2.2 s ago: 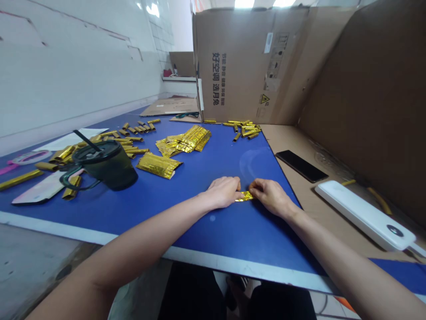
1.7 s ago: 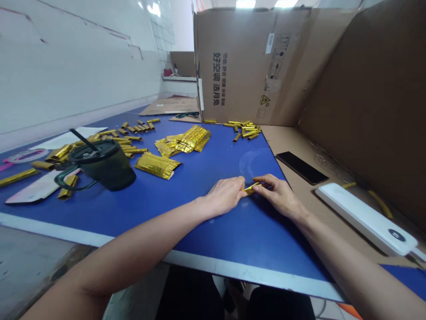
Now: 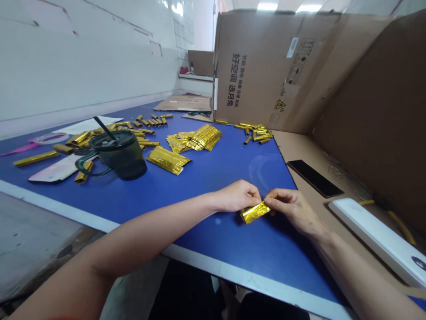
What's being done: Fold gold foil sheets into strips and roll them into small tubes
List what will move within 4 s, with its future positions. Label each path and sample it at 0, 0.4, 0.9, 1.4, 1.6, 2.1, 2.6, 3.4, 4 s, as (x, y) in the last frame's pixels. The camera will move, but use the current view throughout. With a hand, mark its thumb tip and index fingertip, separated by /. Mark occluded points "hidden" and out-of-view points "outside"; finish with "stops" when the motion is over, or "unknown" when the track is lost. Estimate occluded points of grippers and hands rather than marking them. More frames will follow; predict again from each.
folded gold foil strip: (256, 212) (256, 209) (255, 198) (254, 201) (252, 201) (253, 211) (251, 223) (261, 193) (261, 194)
left hand: (261, 203)/(258, 208) (262, 207)/(258, 210) (251, 197)/(250, 198) (248, 206)/(248, 199) (251, 209)/(249, 197) (254, 205)/(258, 187) (250, 214)/(246, 207) (258, 188)/(262, 191) (259, 185)/(258, 195)
right hand: (266, 201)/(266, 207) (266, 197)/(268, 205) (264, 199)/(257, 200) (262, 204)/(258, 203) (261, 202)/(257, 201) (255, 213)/(251, 187) (254, 220)/(254, 182) (268, 191)/(268, 198) (268, 191)/(267, 197)

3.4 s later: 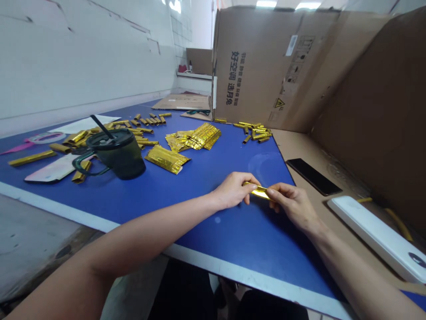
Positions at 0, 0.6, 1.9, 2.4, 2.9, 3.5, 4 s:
folded gold foil strip: (260, 192) (261, 192) (261, 190) (266, 193) (265, 200) (264, 201) (259, 192)
left hand: (257, 187)/(261, 189) (258, 184)/(257, 193) (257, 186)/(255, 195) (264, 204)/(264, 207) (267, 205)/(265, 212) (266, 200)/(262, 207) (257, 179)/(250, 183)
right hand: (267, 190)/(267, 196) (267, 190)/(266, 196) (271, 185)/(274, 201) (266, 192)/(269, 209) (271, 188)/(276, 208) (265, 194)/(272, 212) (262, 198)/(267, 213)

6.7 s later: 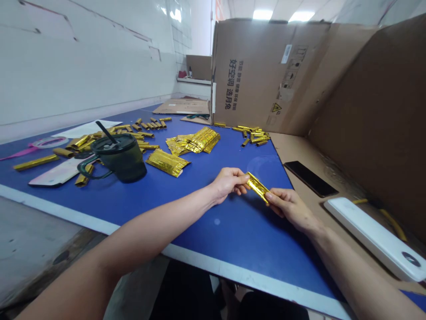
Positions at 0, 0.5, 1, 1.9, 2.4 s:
folded gold foil strip: (259, 188) (256, 196) (258, 200) (270, 195) (266, 191)
left hand: (251, 177)/(247, 181) (253, 183)/(248, 189) (255, 188)/(252, 194) (264, 206)/(259, 208) (261, 193)/(256, 197)
right hand: (266, 194)/(270, 207) (263, 197)/(271, 211) (261, 199)/(269, 213) (260, 201)/(269, 215) (276, 184)/(279, 201)

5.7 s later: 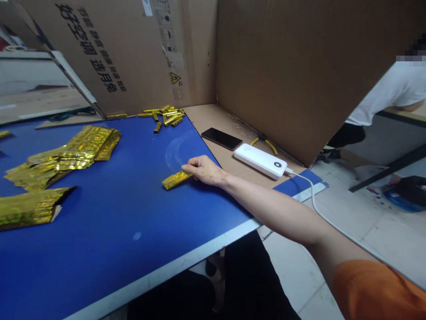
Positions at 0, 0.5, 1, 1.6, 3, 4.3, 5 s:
right hand: (182, 165)/(192, 175) (183, 166)/(191, 175) (183, 168)/(195, 178) (182, 171)/(189, 180) (181, 175)/(187, 184) (181, 182)/(190, 188) (181, 184)/(180, 185)

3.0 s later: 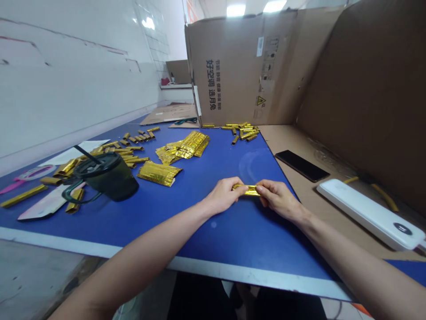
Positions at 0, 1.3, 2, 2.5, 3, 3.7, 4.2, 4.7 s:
folded gold foil strip: (248, 190) (249, 191) (246, 196) (240, 193) (246, 188) (243, 189) (246, 194) (242, 199)
left hand: (245, 187)/(244, 194) (242, 186)/(242, 193) (237, 189)/(235, 192) (236, 187)/(235, 187) (249, 212)/(243, 188) (237, 190)/(236, 186) (245, 197)/(239, 195) (240, 191)/(236, 194)
right hand: (256, 187)/(258, 197) (255, 193)/(260, 202) (253, 195)/(250, 195) (243, 218)/(235, 195) (250, 210)/(250, 191) (253, 199)/(250, 191) (256, 199)/(253, 199) (250, 203)/(247, 201)

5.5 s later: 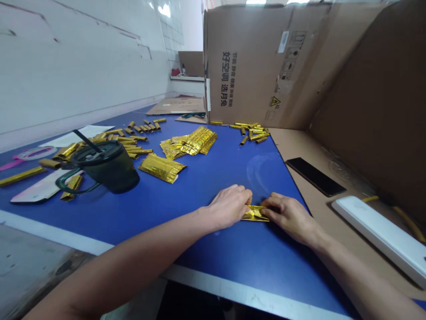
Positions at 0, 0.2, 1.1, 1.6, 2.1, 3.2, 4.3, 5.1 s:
left hand: (247, 207)/(247, 206) (246, 205)/(248, 206) (252, 226)/(245, 219) (249, 216)/(243, 221) (262, 234)/(255, 225) (270, 250)/(257, 225) (249, 219)/(244, 212) (247, 211)/(249, 206)
right hand: (264, 208)/(261, 211) (267, 208)/(263, 211) (266, 219)/(266, 225) (268, 217)/(265, 222) (267, 210)/(260, 209) (267, 206)/(256, 199) (265, 212)/(255, 204) (263, 208)/(261, 212)

